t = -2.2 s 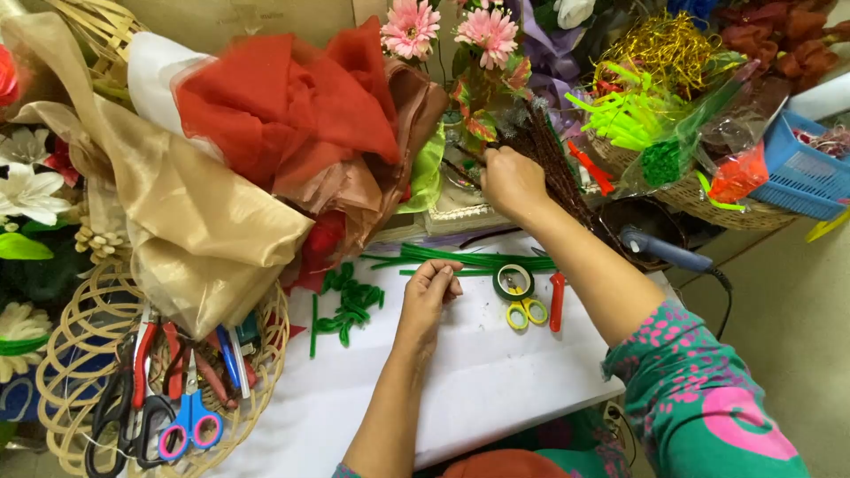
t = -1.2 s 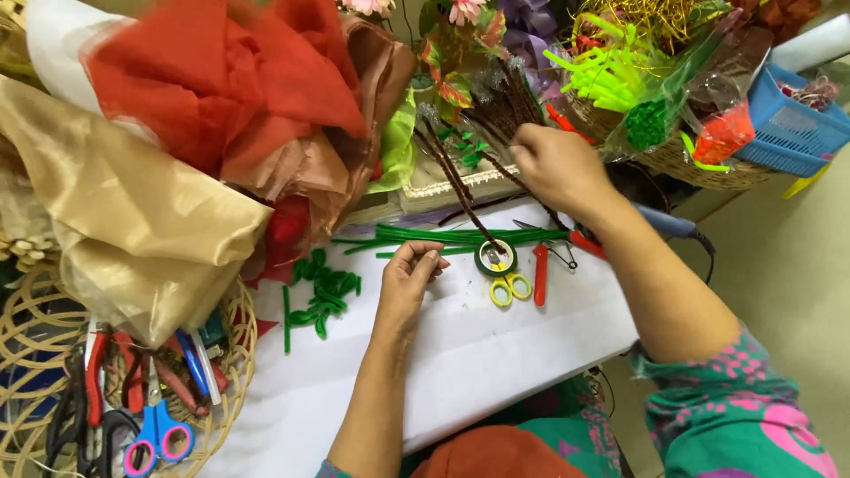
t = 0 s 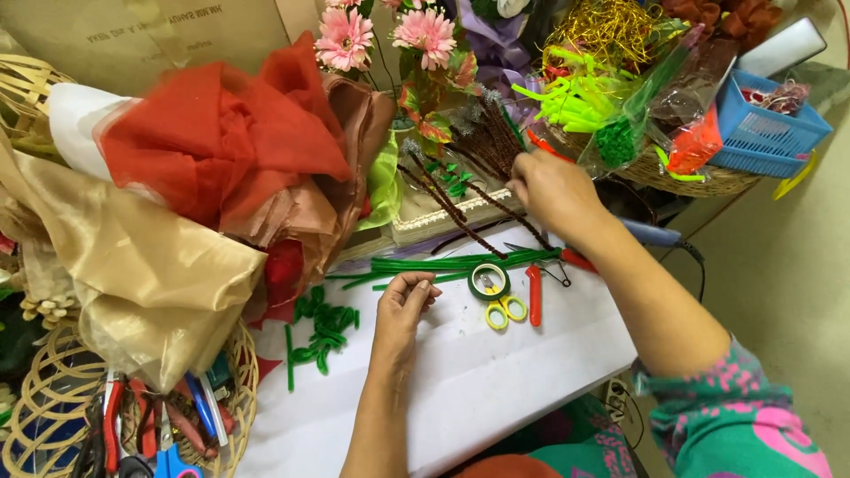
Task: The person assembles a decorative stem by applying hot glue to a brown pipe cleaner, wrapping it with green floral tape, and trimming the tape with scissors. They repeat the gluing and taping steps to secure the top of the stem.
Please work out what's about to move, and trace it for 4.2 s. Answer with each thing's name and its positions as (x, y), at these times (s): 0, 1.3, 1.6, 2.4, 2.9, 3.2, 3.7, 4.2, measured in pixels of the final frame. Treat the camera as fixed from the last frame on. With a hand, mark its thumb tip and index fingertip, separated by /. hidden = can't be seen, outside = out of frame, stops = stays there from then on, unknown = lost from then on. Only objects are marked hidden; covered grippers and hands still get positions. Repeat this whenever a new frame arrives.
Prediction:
brown pipe cleaner with silver tip: hidden (502, 97) (496, 118) (424, 317) (431, 319) (432, 319) (437, 317) (442, 319)
green floral tape roll: (489, 281) (489, 281) (489, 281) (489, 281) (489, 281) (489, 281) (485, 280) (508, 299)
left hand: (427, 283)/(431, 276) (417, 277)/(424, 271) (410, 277)/(417, 270) (405, 280)/(391, 265) (435, 283)/(431, 265) (454, 293)/(457, 276) (447, 287)/(451, 273) (561, 468)/(571, 468)
right hand: (511, 187)/(520, 182) (510, 108)/(513, 110) (512, 133)/(515, 134) (430, 310)/(421, 290) (525, 296)/(522, 292) (519, 300)/(515, 286) (501, 298)/(495, 290) (528, 317)/(519, 305)

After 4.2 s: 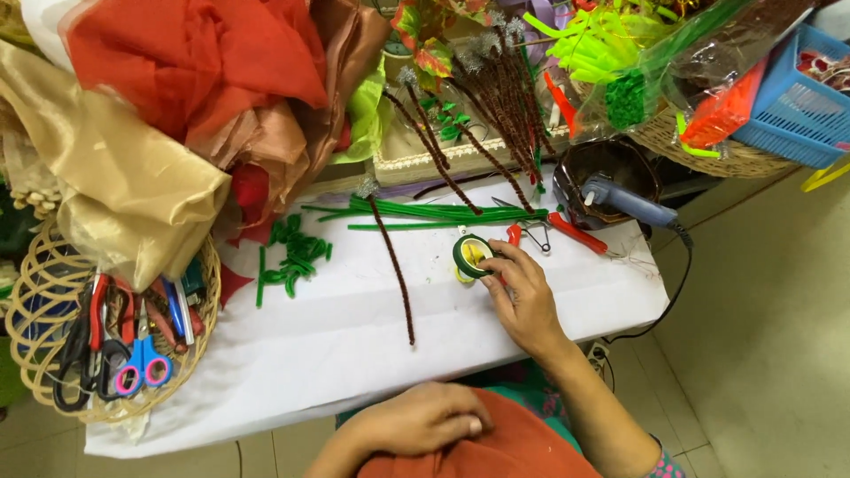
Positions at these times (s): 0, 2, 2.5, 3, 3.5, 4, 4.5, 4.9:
green floral tape roll: (473, 256) (467, 257) (454, 266) (471, 256) (484, 240) (488, 246) (455, 275) (459, 285)
right hand: (487, 278)/(481, 265) (484, 275)/(476, 266) (471, 282)/(462, 274) (490, 276)/(484, 266) (504, 259)/(496, 249) (510, 265)/(500, 258) (482, 290)/(485, 256) (476, 298)/(481, 263)

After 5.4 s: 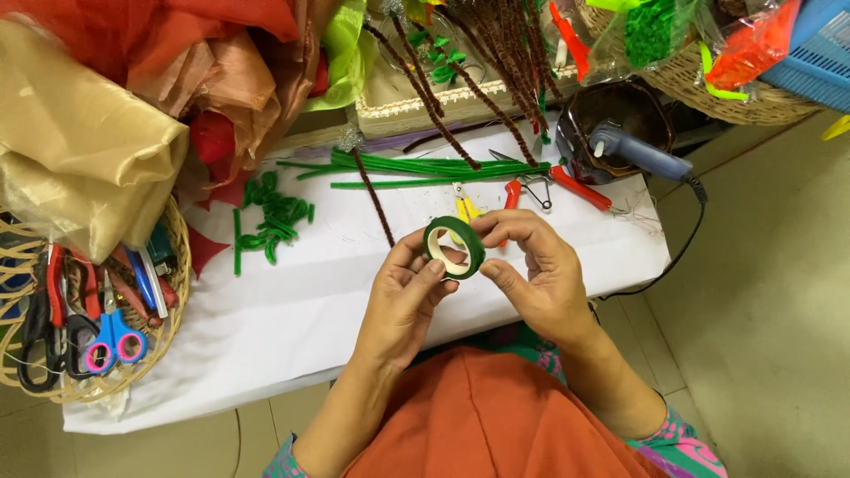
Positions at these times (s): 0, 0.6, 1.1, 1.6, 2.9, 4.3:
green floral tape roll: (453, 247) (429, 220) (398, 147) (397, 156) (422, 242) (433, 223)
left hand: (439, 261)/(442, 229) (416, 234)/(416, 211) (401, 170)/(399, 150) (406, 180)/(406, 165) (437, 258)/(430, 244) (428, 245)/(430, 228)
right hand: (480, 261)/(487, 242) (461, 214)/(461, 200) (401, 173)/(425, 131) (416, 166)/(423, 158) (447, 239)/(453, 234) (482, 200)/(485, 201)

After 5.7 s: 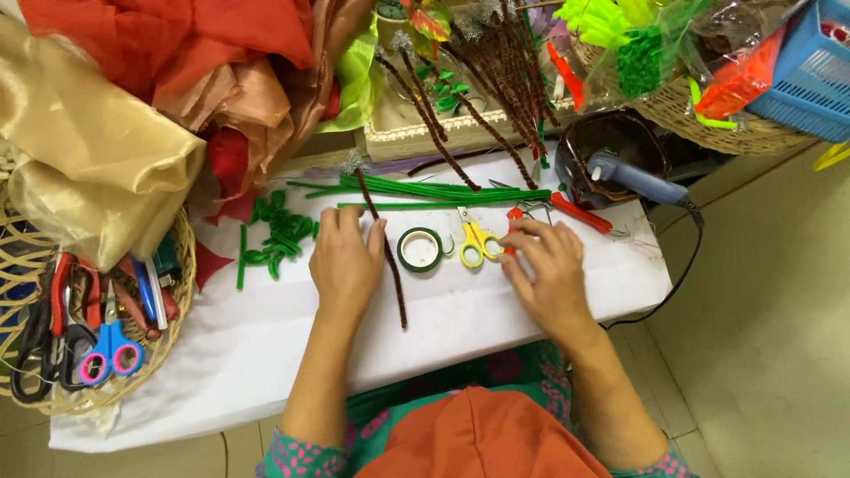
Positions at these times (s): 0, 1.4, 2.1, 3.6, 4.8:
brown pipe cleaner with silver tip: (386, 247) (393, 315) (407, 371) stops
blue-gray hot glue gun: (635, 179) (629, 267) (542, 331) (540, 318) (542, 311)
left hand: (383, 223)/(362, 217) (405, 269)/(419, 247) (421, 319)/(436, 286) stops
right hand: (501, 254)/(502, 244) (612, 300)/(627, 256) (518, 376)/(538, 337) (512, 361)/(536, 340) (510, 354)/(539, 341)

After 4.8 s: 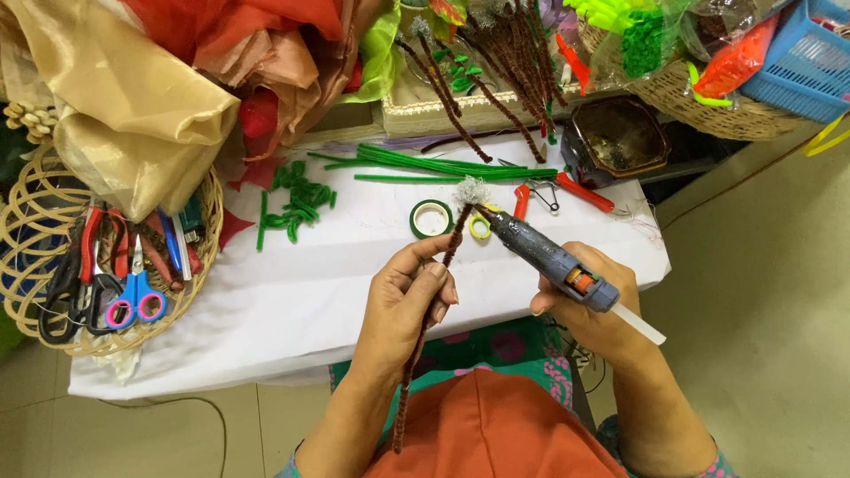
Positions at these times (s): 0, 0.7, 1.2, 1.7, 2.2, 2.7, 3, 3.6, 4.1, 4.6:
brown pipe cleaner with silver tip: (425, 313) (420, 317) (401, 297) (390, 266) (384, 277) (362, 264) (377, 265) (400, 292) (390, 302) (399, 305)
green floral tape roll: (430, 220) (430, 220) (430, 220) (430, 220) (430, 220) (422, 217) (437, 206) (441, 234) stops
blue-gray hot glue gun: (551, 260) (548, 264) (637, 172) (626, 157) (635, 159) stops
left hand: (440, 268)/(453, 239) (433, 268)/(447, 239) (406, 249)/(415, 227) (392, 224)/(398, 208) (384, 231)/(386, 207) (364, 220)/(372, 202) (378, 215)/(384, 199) (397, 238)/(392, 204) (389, 247)/(378, 211) (400, 252)/(392, 223)
right hand: (521, 298)/(547, 289) (522, 307)/(549, 291) (620, 204)/(647, 185) (621, 175)/(629, 148) (515, 206)/(503, 206) (443, 236)/(437, 227) (432, 206)/(437, 200) (458, 212)/(439, 203) (456, 244)/(432, 212) (443, 229)/(437, 226)

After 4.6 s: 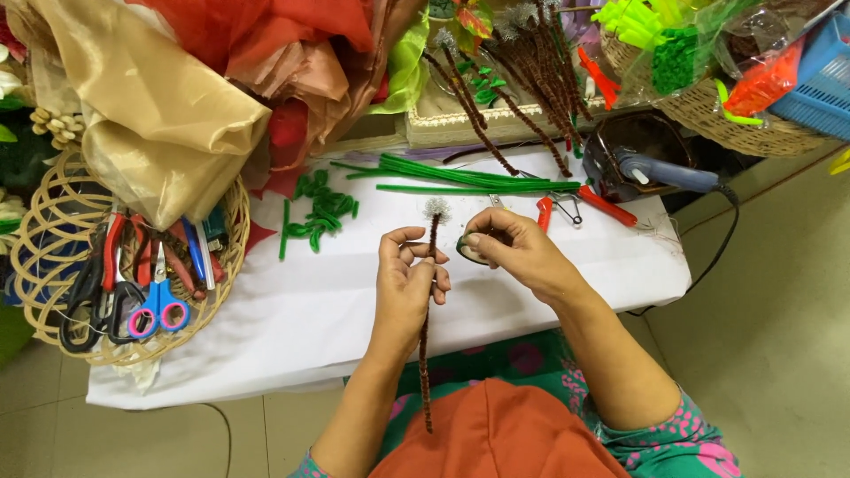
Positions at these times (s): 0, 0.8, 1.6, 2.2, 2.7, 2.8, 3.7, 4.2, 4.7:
left hand: (427, 262)/(419, 233) (433, 269)/(435, 229) (439, 270)/(444, 235) (442, 273)/(449, 240) (441, 243)/(446, 243) (442, 241)/(447, 244) (440, 234)/(441, 242) (438, 228)/(440, 238) (442, 239)/(444, 249)
right hand: (470, 240)/(464, 236) (450, 228)/(450, 234) (457, 229)/(456, 233) (460, 231)/(458, 230) (462, 236)/(462, 231) (460, 237)/(460, 232) (465, 239)/(457, 231) (464, 241)/(461, 233) (448, 241)/(446, 227)

